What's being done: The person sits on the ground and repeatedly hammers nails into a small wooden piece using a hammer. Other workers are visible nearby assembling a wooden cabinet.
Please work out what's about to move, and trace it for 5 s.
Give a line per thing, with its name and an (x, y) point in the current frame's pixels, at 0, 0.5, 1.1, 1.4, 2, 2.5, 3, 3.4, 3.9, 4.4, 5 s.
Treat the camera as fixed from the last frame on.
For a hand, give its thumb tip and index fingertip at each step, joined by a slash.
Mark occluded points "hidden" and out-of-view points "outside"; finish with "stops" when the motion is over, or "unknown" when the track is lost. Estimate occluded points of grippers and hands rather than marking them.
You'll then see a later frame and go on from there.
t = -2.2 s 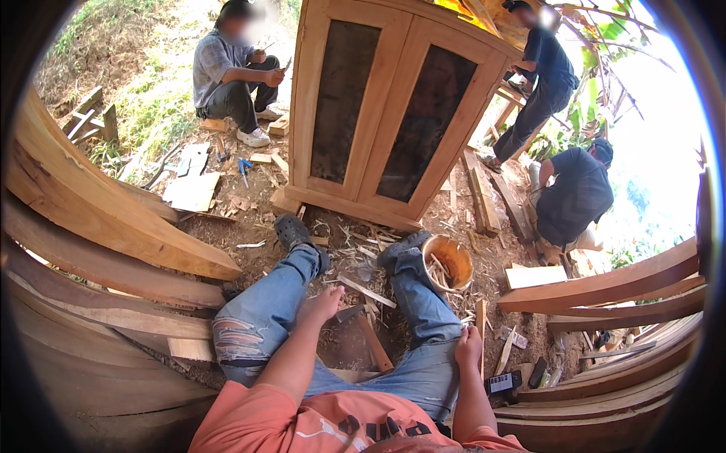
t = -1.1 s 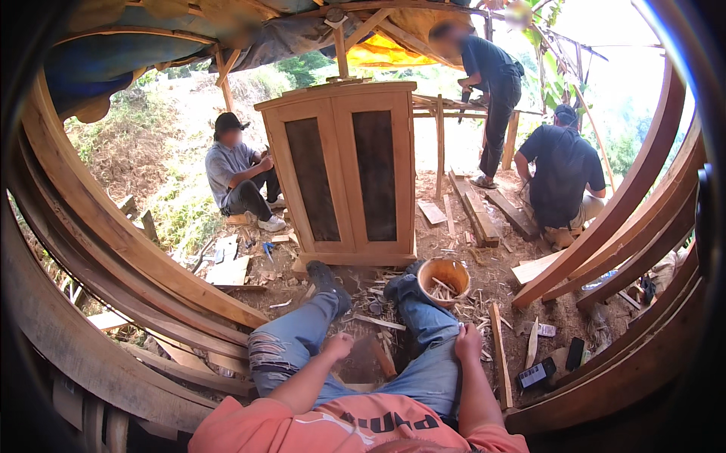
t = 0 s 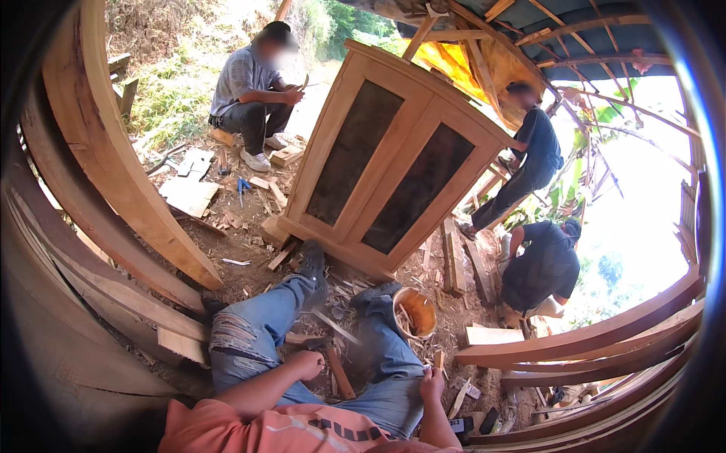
right hand: (428, 370)/(428, 372) (406, 386)/(408, 384) stops

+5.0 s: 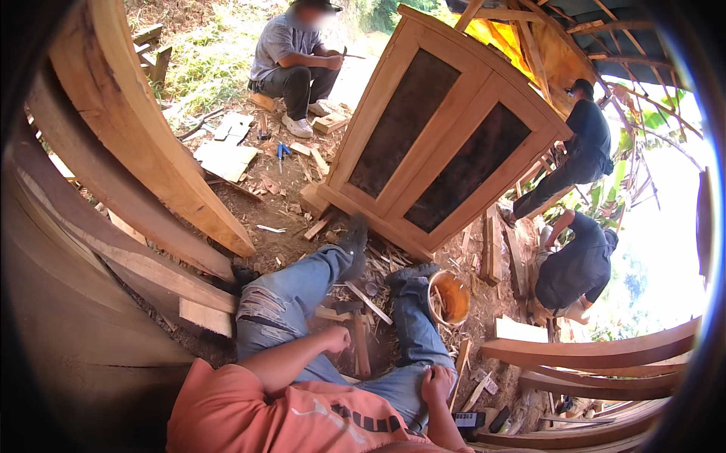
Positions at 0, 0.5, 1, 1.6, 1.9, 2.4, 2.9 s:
thin wooden stick: hidden hidden hidden (345, 324) (343, 305) (363, 301) (368, 306)
left hand: (349, 344)/(347, 343) (344, 345)/(344, 343) (351, 357)/(351, 353) (344, 316)/(342, 309) (327, 285)/(325, 282) (335, 280)/(333, 279) (344, 286)/(342, 288)
right hand: (428, 371)/(431, 369) (428, 368)/(432, 366) (427, 372)/(430, 368) (427, 374)/(429, 372) (429, 374)/(429, 372) (429, 373)/(430, 372) (384, 342)/(386, 339)

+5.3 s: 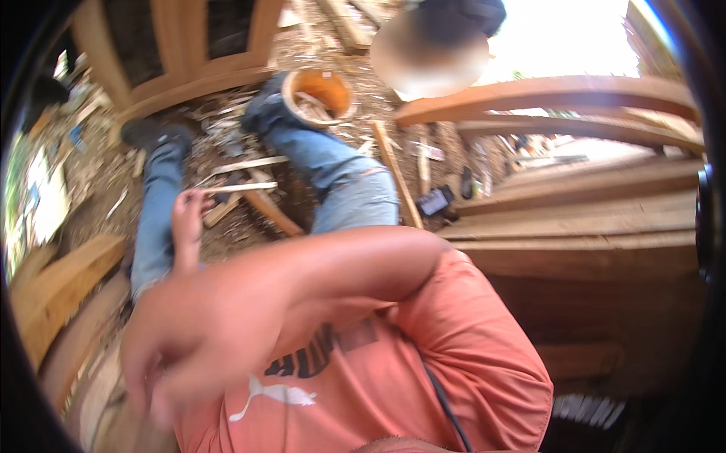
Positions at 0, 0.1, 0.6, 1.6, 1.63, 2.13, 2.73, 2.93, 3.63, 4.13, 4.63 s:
wooden-handled hammer: (267, 207) (267, 207) (267, 207) (267, 207) (267, 207) (267, 207) (266, 206) (262, 208) (264, 182) (250, 197) (272, 189)
thin wooden stick: (240, 188) (242, 188) (253, 188) (255, 191) (255, 192) (244, 180) (220, 206) (218, 206) (221, 201) (212, 188) (210, 180)
left hand: (200, 192)/(200, 191) (207, 188)/(208, 188) (217, 185)/(216, 188) (224, 189)/(224, 191) (225, 189)/(224, 191) (209, 183)/(208, 190) (211, 199)/(204, 203) (208, 199)/(203, 201) (210, 198)/(207, 198) (217, 204)/(213, 201) (202, 196)/(196, 194)
right hand: (169, 373)/(163, 363) (213, 238)/(208, 227) (280, 188)/(282, 183) (287, 197)/(292, 193) (287, 198)/(293, 193) (308, 189)/(310, 190) (280, 236)/(289, 215) (272, 238)/(283, 223) (275, 212)/(282, 207) (271, 221)/(278, 212) (278, 214)/(283, 214)

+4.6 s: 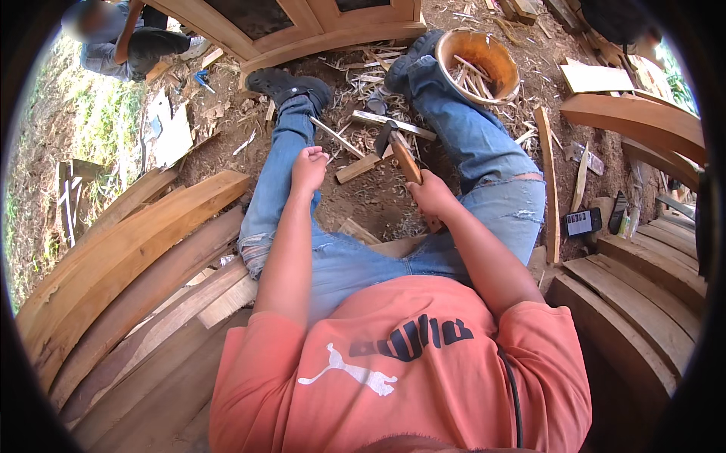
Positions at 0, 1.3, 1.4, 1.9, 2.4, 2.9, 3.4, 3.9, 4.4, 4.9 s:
wooden-handled hammer: (405, 159) (402, 164) (403, 167) (392, 177) (395, 183) (407, 186) (408, 186) (393, 163) (377, 174) (370, 172)
thin wooden stick: (337, 137) (334, 178) (338, 177) (338, 180) (342, 185) (343, 168) (347, 163) (351, 167) stops
left hand: (327, 154)/(321, 150) (320, 174)/(317, 171) (326, 171)/(323, 170) (319, 172)/(319, 169) (331, 179)/(326, 177) (337, 159)/(330, 162) (341, 158)/(337, 153) (343, 157)/(336, 156) (340, 157)/(333, 159) (335, 158)/(329, 161)
right hand: (408, 185)/(415, 185) (402, 186)/(408, 186) (402, 189)/(407, 188) (390, 198)/(391, 197) (392, 197)/(395, 199) (407, 200)/(408, 200) (413, 198)/(415, 196) (408, 190)/(414, 175) (394, 203)/(398, 188) (389, 202)/(394, 186)

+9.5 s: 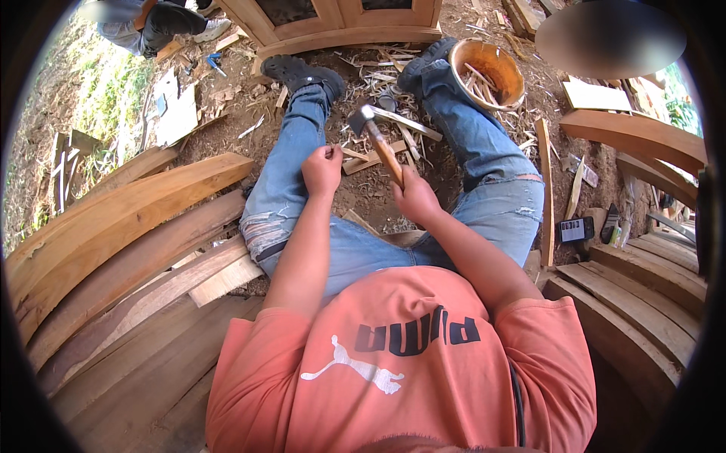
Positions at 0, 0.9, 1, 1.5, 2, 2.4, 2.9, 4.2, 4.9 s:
wooden-handled hammer: (383, 151) (379, 162) (373, 164) (377, 160) (375, 157) (383, 160) (379, 154) (375, 167) (378, 168)
right hand: (393, 184)/(402, 177) (390, 192)/(399, 187) (390, 194)/(399, 188) (392, 192)/(401, 187) (389, 191)/(398, 185) (394, 190)/(404, 187) (390, 189)/(400, 185) (389, 196)/(398, 191) (391, 196)/(401, 191)

